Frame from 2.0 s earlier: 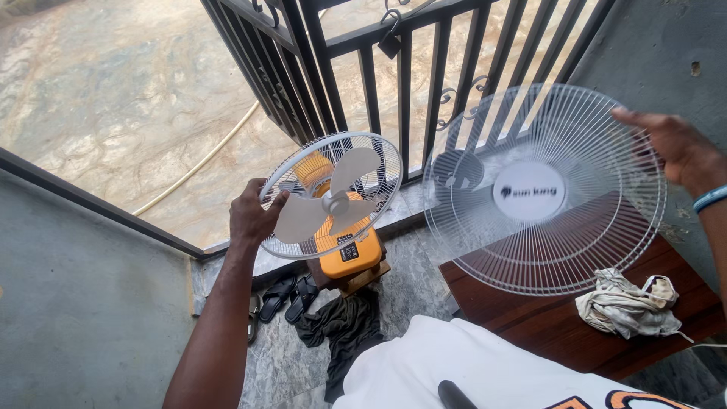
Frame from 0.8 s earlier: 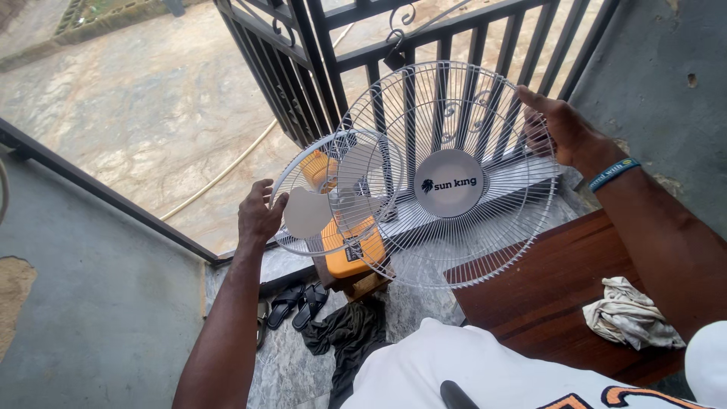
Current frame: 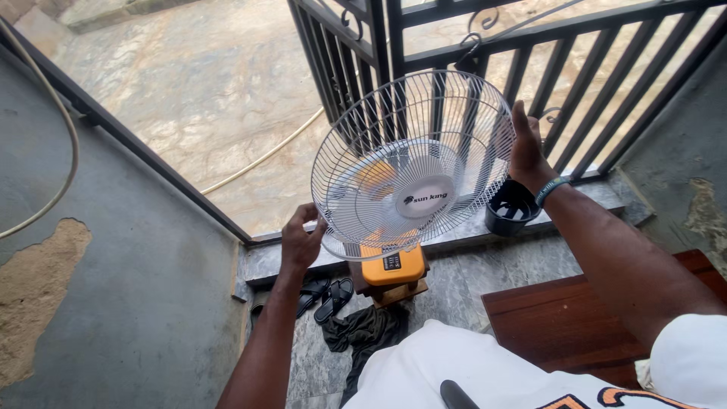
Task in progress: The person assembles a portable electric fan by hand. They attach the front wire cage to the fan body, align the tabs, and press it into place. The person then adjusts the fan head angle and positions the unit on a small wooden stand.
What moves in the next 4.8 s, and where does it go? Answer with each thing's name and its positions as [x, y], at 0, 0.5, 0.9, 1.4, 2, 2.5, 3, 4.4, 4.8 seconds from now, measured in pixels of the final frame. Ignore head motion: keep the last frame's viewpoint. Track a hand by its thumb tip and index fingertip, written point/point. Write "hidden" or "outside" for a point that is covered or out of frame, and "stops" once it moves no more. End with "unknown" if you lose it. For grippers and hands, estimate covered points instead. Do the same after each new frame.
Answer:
white front wire fan cage: [415, 168] [400, 181] [386, 194] [382, 199] [385, 197] [386, 207] stops
orange fan body with blades and rear cage: [386, 216] [386, 215] [383, 212] [384, 202] stops
left hand: [325, 217]/[318, 207] [316, 229]/[313, 227] [311, 247]/[318, 238] [315, 252]/[317, 238] [362, 258]/[358, 249] [388, 251]/[381, 245] [384, 251]/[382, 246] [399, 248]/[397, 244] [401, 249]/[399, 245]
right hand: [520, 108]/[493, 121] [496, 127]/[484, 147] [468, 146]/[467, 163] [432, 186]/[427, 132] [439, 169]/[432, 130] [442, 180]/[433, 145] [446, 180]/[423, 138] [449, 165]/[420, 146] [442, 160]/[412, 142]

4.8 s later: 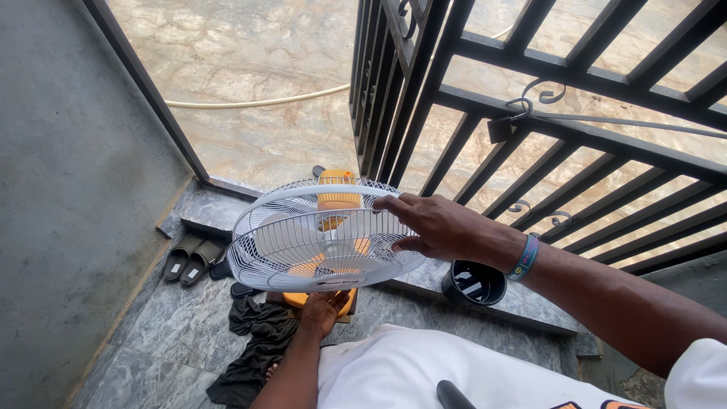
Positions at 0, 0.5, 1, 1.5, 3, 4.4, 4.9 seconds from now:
white front wire fan cage: [327, 249] [327, 247] [322, 250] [341, 243] [339, 244] [333, 239] [339, 237]
left hand: [330, 289]/[333, 282] [326, 288]/[334, 282] [329, 283]/[340, 280] [328, 282]/[337, 278] [285, 272]/[295, 264] [235, 235]/[257, 225] [267, 250]/[254, 230]
right hand: [394, 250]/[375, 208] [401, 249]/[376, 203] [378, 256]/[370, 202] [394, 224]/[381, 183] [379, 250]/[379, 195] [367, 249]/[409, 198] [370, 243]/[422, 201]

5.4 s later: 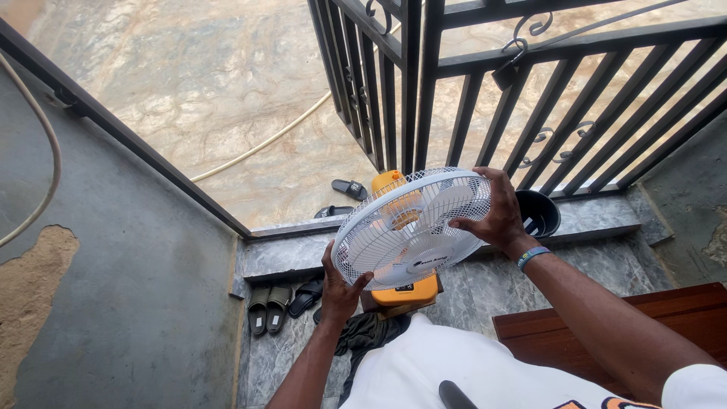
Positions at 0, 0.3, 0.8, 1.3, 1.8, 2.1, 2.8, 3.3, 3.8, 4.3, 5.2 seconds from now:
white front wire fan cage: [413, 233] [413, 235] [413, 241] [416, 243] [422, 238] [427, 235] [438, 233] stops
orange fan body with blades and rear cage: [402, 231] [403, 232] [404, 236] [407, 238] [413, 232] [418, 228] [429, 226] [430, 230] stops
left hand: [374, 275]/[333, 240] [377, 280]/[333, 244] [354, 271]/[331, 243] [349, 254]/[340, 233] [349, 245]/[341, 221] [410, 246]/[370, 196] [434, 248]/[428, 182] [434, 248]/[421, 185] [435, 246]/[421, 184] [435, 245]/[421, 182] [409, 257]/[392, 191]
right hand: [447, 225]/[477, 172] [444, 229]/[475, 172] [442, 228]/[477, 184] [446, 229]/[479, 183] [448, 222]/[471, 174] [457, 209]/[470, 172] [486, 203]/[492, 186] [498, 178]/[491, 192] [503, 201]/[496, 197] [517, 203]/[501, 203] [511, 215]/[507, 210]

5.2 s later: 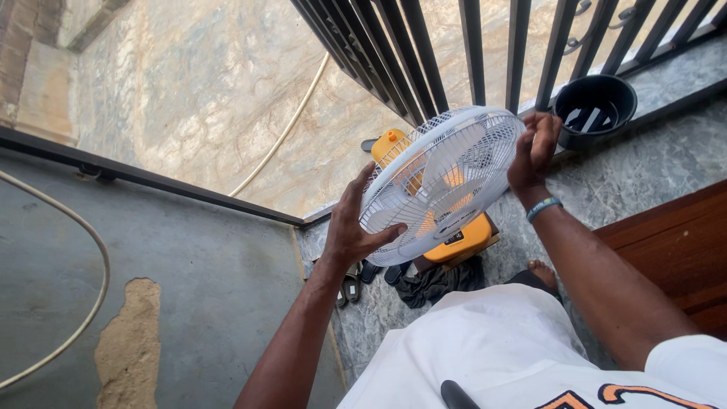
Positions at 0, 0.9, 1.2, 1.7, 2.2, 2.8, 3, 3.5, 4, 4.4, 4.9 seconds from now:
white front wire fan cage: [443, 191] [445, 192] [446, 195] [442, 189] [447, 197] [443, 194] [444, 194] [440, 196] [437, 201] [425, 200] [431, 194]
orange fan body with blades and rear cage: [432, 189] [434, 193] [434, 198] [425, 191] [431, 198] [430, 198] [431, 198] [429, 198] [424, 201] [415, 200] [422, 199]
left hand: [406, 231]/[371, 163] [365, 199]/[364, 162] [404, 238]/[365, 181] [416, 233]/[373, 199] [402, 223]/[374, 188] [406, 218]/[387, 186] [403, 219]/[388, 188] [405, 216]/[388, 187] [409, 214]/[378, 187] [360, 250]/[352, 229] [355, 262]/[362, 240]
right hand: [524, 134]/[526, 124] [547, 129]/[534, 129] [543, 122]/[533, 126] [536, 116]/[528, 120] [530, 111]/[521, 124] [520, 104]/[498, 103] [500, 93]/[500, 97] [464, 126]/[454, 94] [453, 181]/[435, 111] [447, 177]/[429, 113] [474, 160]/[448, 85]

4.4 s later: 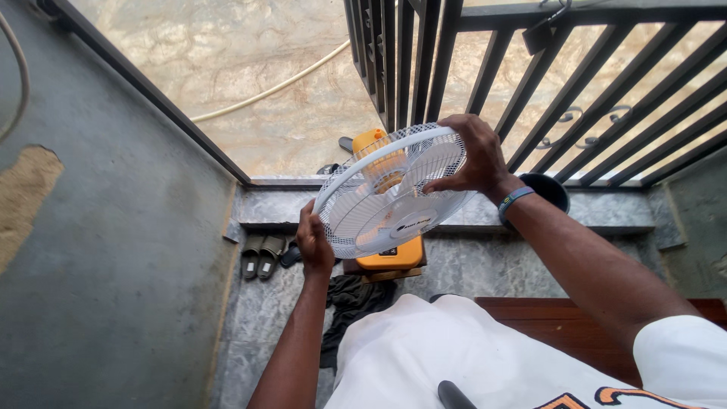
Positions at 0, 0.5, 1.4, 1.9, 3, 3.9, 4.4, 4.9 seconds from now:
white front wire fan cage: [395, 199] [400, 199] [401, 187] [397, 188] [396, 180] [394, 189] stops
left hand: [319, 215]/[316, 196] [302, 228]/[316, 215] [306, 240]/[306, 225] [307, 251]/[317, 221] [323, 249]/[322, 230] [355, 244]/[359, 219] unknown
right hand: [423, 189]/[436, 127] [450, 186]/[458, 115] [464, 191]/[471, 133] [465, 190]/[471, 135] [462, 192]/[472, 137] [465, 198]/[475, 142] [467, 202]/[477, 147] [466, 202]/[477, 150]

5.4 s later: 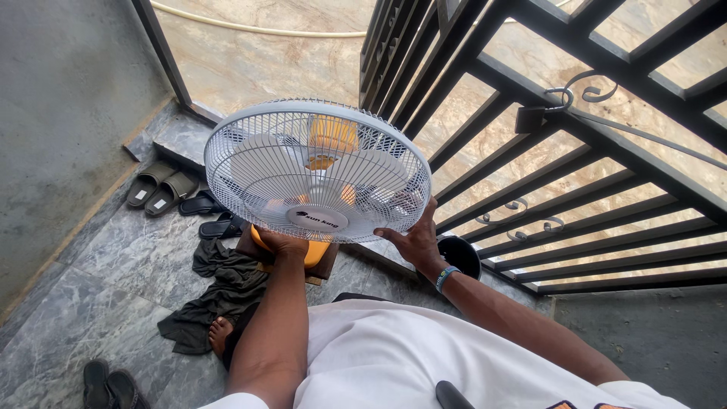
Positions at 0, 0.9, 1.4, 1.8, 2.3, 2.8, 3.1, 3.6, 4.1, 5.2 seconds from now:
orange fan body with blades and rear cage: [316, 182] [319, 179] [318, 181] [317, 180] [315, 178] [309, 179] [307, 178] [306, 179] [303, 180] [298, 183]
right hand: [376, 232]/[414, 192] [374, 233]/[414, 194] [374, 234]/[415, 195] [374, 234]/[414, 196] [372, 233]/[413, 195] [368, 235]/[407, 199] [368, 233]/[407, 198] [366, 233]/[403, 199] [361, 235]/[400, 198] [357, 237]/[399, 196]

